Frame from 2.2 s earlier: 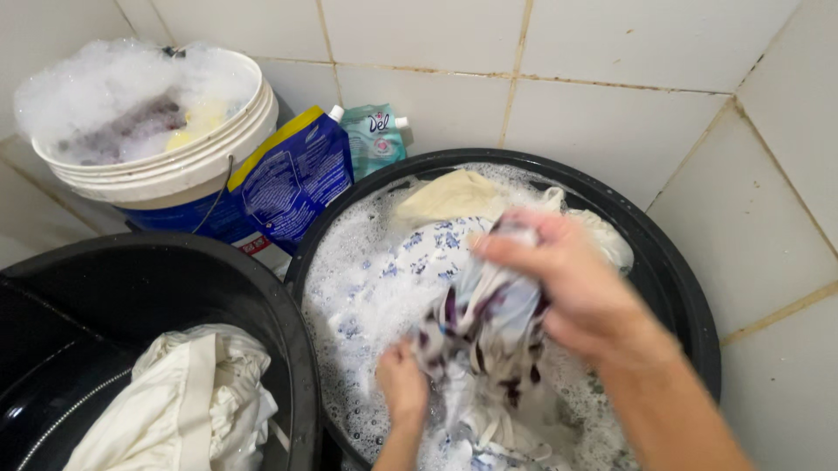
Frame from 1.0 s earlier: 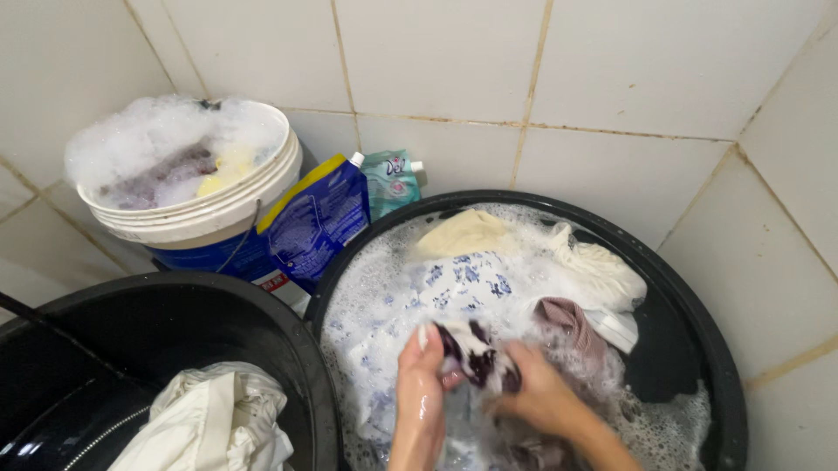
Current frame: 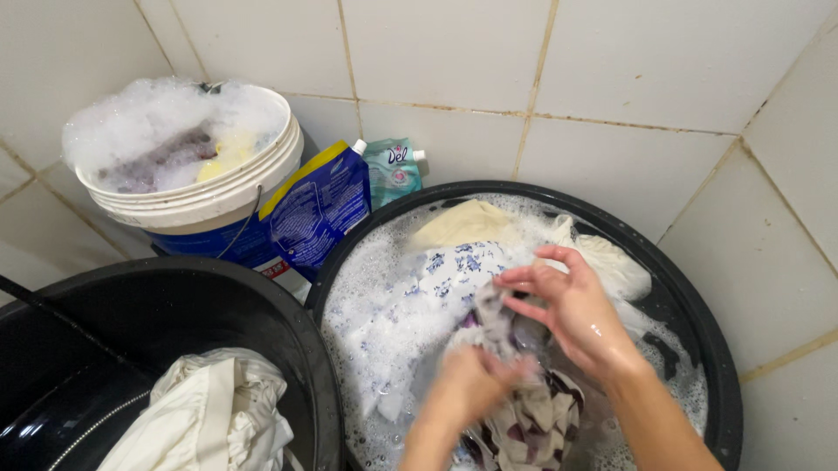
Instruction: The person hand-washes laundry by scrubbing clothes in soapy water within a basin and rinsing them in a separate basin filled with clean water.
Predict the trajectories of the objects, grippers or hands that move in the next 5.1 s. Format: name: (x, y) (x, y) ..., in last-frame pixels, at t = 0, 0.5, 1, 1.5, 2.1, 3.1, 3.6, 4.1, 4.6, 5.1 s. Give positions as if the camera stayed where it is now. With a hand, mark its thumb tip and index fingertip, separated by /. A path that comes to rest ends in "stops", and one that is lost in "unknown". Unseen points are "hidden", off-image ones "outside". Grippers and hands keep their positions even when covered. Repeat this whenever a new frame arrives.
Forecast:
white garment with purple flowers: (517, 386) (503, 358) (514, 362) (493, 382) (526, 321) (503, 371) (493, 320) (481, 314) (455, 344) (472, 369)
left hand: (519, 367)/(495, 383) (498, 347)/(493, 355) (504, 352)/(469, 336) (463, 312)/(467, 328) (436, 368)/(431, 356) (481, 333)/(483, 314) (454, 332)/(484, 330) (392, 324)/(402, 314) (451, 378)/(439, 371) (407, 360)/(428, 362)
right hand: (540, 269)/(532, 264) (503, 373)/(507, 360) (516, 303)/(517, 314) (503, 343)/(498, 332) (615, 205)/(592, 212) (526, 318)/(509, 320) (551, 237)/(500, 233) (555, 323)/(546, 306) (493, 379)/(498, 370) (538, 353)/(534, 356)

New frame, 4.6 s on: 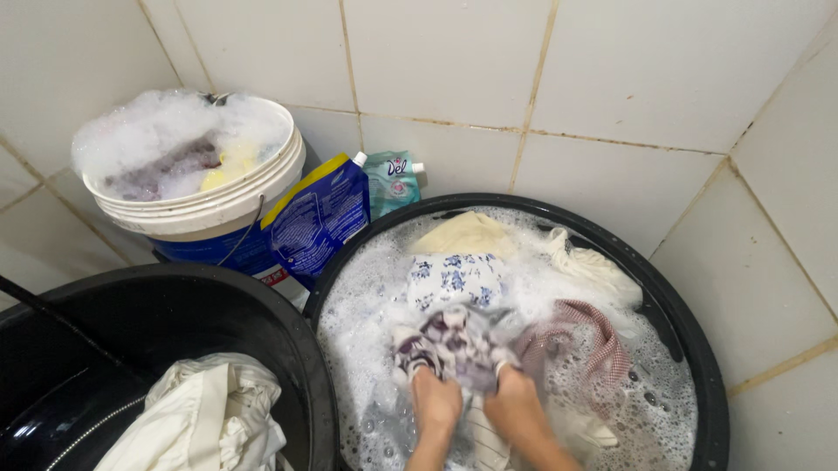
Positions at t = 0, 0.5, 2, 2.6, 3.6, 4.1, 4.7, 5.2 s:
white garment with purple flowers: (456, 348) (472, 372) (492, 339) (452, 350) (476, 358) (486, 387) (510, 391) (533, 322)
left hand: (450, 381)/(439, 374) (408, 362)/(428, 364) (431, 356)/(457, 345) (363, 319)/(371, 297) (467, 427)/(449, 386) (433, 440)/(423, 444) (427, 344)/(429, 346) (523, 206)/(521, 208)
right hand: (492, 383)/(497, 374) (537, 358)/(533, 361) (515, 280)/(514, 282) (536, 353)/(536, 350) (539, 426)/(510, 376) (558, 440)/(545, 421) (562, 370)/(573, 383) (536, 276)/(520, 219)

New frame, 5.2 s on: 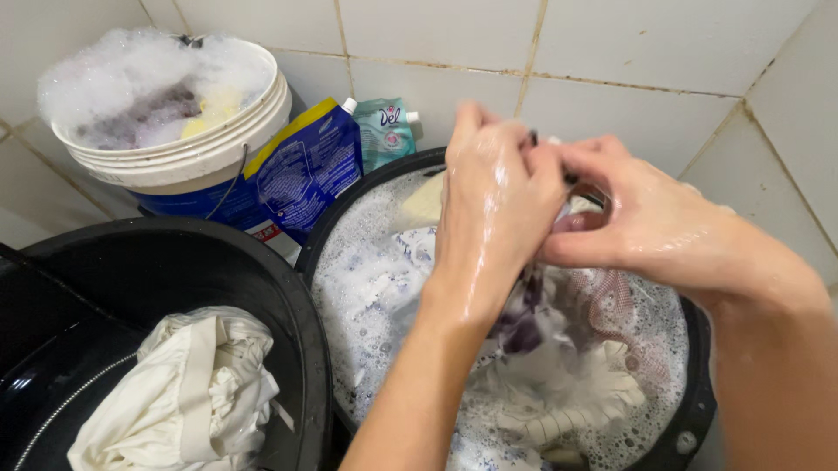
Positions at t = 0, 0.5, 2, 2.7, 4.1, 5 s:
white garment with purple flowers: (537, 281) (510, 326) (537, 252) (491, 351) (483, 329) (540, 248)
left hand: (531, 152)/(528, 157) (498, 339)/(482, 262) (448, 254)/(436, 232) (486, 364)/(478, 345) (477, 324)/(449, 302) (481, 208)/(502, 205)
right hand: (542, 231)/(526, 169) (491, 306)/(500, 275) (644, 141)/(650, 126) (518, 394)/(503, 356) (462, 379)/(475, 321) (533, 280)/(541, 246)

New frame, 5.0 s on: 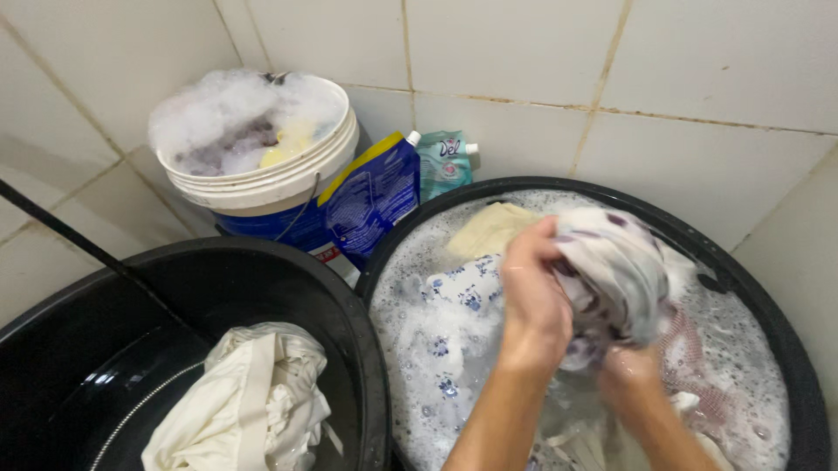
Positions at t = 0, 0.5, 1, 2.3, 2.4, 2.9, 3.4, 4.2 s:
white garment with purple flowers: (609, 277) (560, 261) (560, 318) (580, 357) (576, 339) (508, 293) (347, 313) (249, 401)
left hand: (548, 235)/(570, 232) (475, 248)/(531, 224) (540, 273)/(550, 265) (573, 301)/(596, 309) (550, 289)/(574, 295) (439, 246)/(464, 248) (253, 301)/(295, 285) (157, 402)/(182, 384)
right hand: (598, 311)/(607, 276) (615, 239)/(576, 218) (614, 275)/(566, 277) (565, 341)/(570, 343) (564, 312)/(568, 323) (557, 243)/(531, 243) (373, 308)/(380, 238) (244, 412)/(245, 380)

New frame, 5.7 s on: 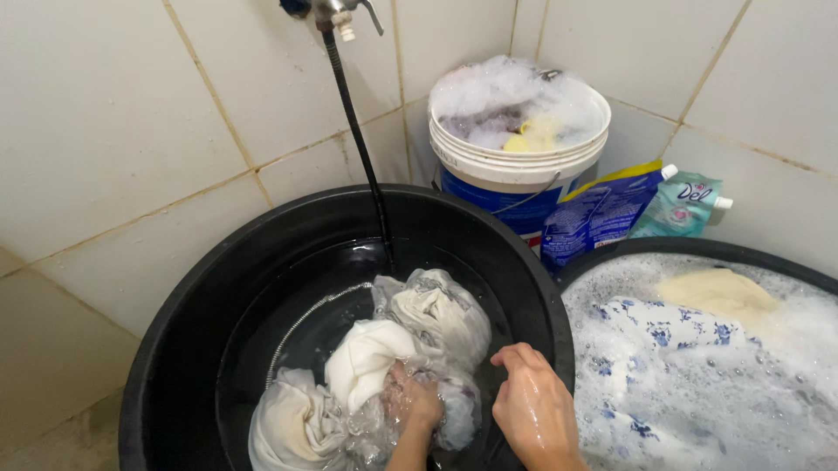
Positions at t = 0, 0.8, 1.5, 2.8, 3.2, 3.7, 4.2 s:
white garment with purple flowers: (443, 406) (428, 380) stops
white garment with small blue flowers: (661, 334) (661, 334) (661, 334) (751, 415) outside (779, 417) (764, 423)
left hand: (434, 375)/(388, 365) (519, 307)/(509, 294) outside/(688, 447) outside outside (748, 415)/(700, 368) (680, 416)/(672, 399)
right hand: (513, 385)/(499, 361) (618, 384)/(603, 350) outside (837, 465)/(812, 449) outside outside outside/(783, 448)

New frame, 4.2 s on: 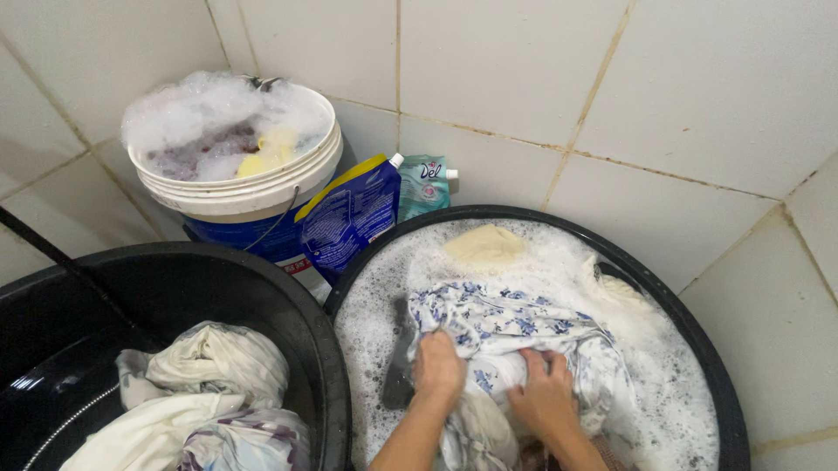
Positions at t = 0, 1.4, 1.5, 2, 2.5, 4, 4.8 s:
white garment with small blue flowers: (511, 338) (523, 342) (511, 338) (513, 340) (574, 296) (532, 294) (518, 300)
left hand: (454, 363)/(449, 350) (474, 326)/(460, 299) (469, 303)/(453, 295) (485, 285)/(475, 304) (589, 236)/(614, 252) (512, 310)/(500, 306) (445, 280)/(457, 301)
right hand: (519, 389)/(526, 351) (599, 276)/(594, 280) (599, 275)/(603, 270) (493, 376)/(490, 376) (513, 351)/(509, 349) (576, 305)/(578, 282) (525, 343)/(557, 309)

